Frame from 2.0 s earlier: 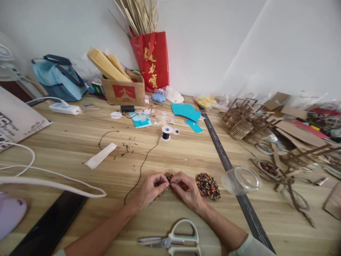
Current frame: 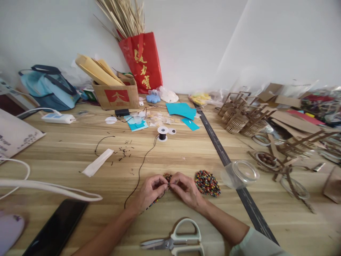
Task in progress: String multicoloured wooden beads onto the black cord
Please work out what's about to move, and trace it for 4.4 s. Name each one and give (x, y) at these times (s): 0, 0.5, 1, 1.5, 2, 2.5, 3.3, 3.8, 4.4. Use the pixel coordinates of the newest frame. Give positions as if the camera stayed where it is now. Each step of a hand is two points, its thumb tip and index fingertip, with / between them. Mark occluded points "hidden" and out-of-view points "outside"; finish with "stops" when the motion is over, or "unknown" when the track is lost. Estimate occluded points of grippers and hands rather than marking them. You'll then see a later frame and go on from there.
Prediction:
right hand: (171, 185)/(170, 188) (172, 185)/(172, 189) (171, 185)/(171, 189) (171, 185)/(172, 189) (169, 192)/(172, 195) (169, 190)/(170, 193) (170, 189)/(168, 190) (170, 188)/(167, 191) (171, 189)/(171, 191)

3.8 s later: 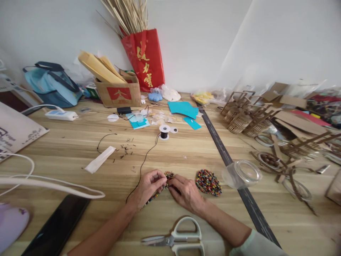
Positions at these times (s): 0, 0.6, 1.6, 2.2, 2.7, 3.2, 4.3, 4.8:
left hand: (170, 179)/(164, 183) (169, 179)/(165, 183) (168, 181)/(166, 184) (170, 185)/(167, 187) stops

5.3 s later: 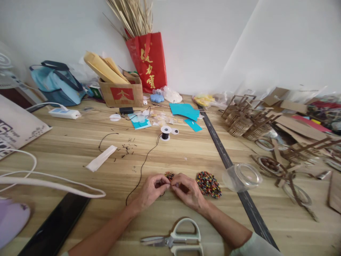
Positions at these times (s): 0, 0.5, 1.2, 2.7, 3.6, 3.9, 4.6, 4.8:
black cord strung with multicoloured beads: (160, 196) (160, 196) (160, 196) (159, 197) (151, 194) stops
left hand: (170, 186)/(169, 188) (169, 187)/(168, 188) (170, 187)/(169, 189) (172, 188)/(171, 187) (163, 173)/(159, 179) (160, 171)/(157, 175) stops
right hand: (173, 186)/(170, 187) (173, 187)/(171, 188) (172, 187)/(171, 188) (174, 186)/(173, 189) (170, 186)/(167, 173) (164, 188)/(162, 174) (157, 185)/(156, 183) (157, 184)/(156, 184)

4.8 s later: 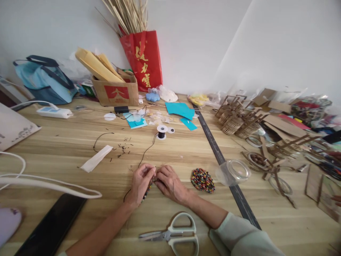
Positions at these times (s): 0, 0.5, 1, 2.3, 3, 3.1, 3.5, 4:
black cord strung with multicoloured beads: (147, 191) (147, 191) (148, 191) (147, 203) (156, 198) stops
left hand: (156, 169)/(154, 172) (157, 169)/(155, 172) (157, 169)/(155, 173) (166, 192)/(160, 193) (165, 180)/(162, 183) (165, 180)/(162, 183) (165, 179)/(162, 182) (165, 176)/(162, 180)
right hand: (154, 182)/(154, 182) (157, 179)/(157, 183) (162, 175)/(159, 177) (176, 170)/(173, 167) (175, 170)/(169, 169) stops

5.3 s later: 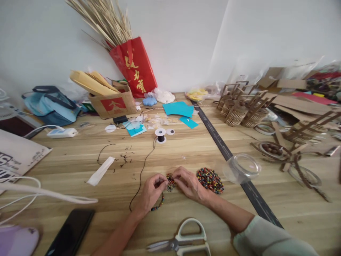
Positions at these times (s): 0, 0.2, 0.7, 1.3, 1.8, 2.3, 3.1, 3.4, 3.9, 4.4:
small wooden bead: (173, 177) (172, 179) (171, 181) (170, 184) stops
right hand: (175, 180)/(172, 181) (173, 182)/(173, 184) (173, 183)/(171, 185) (171, 185)/(171, 186) stops

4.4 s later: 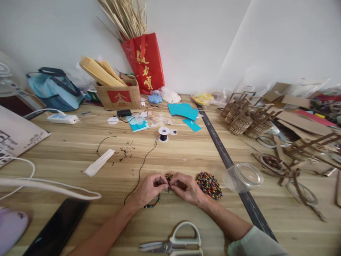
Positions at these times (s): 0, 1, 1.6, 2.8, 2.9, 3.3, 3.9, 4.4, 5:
right hand: (170, 186)/(170, 187) (170, 187)/(170, 189) (170, 187)/(170, 189) (169, 188)/(170, 189) (170, 188)/(170, 189) (173, 188)/(170, 189) (172, 189)/(170, 189) (175, 181)/(174, 184) (181, 181)/(178, 183)

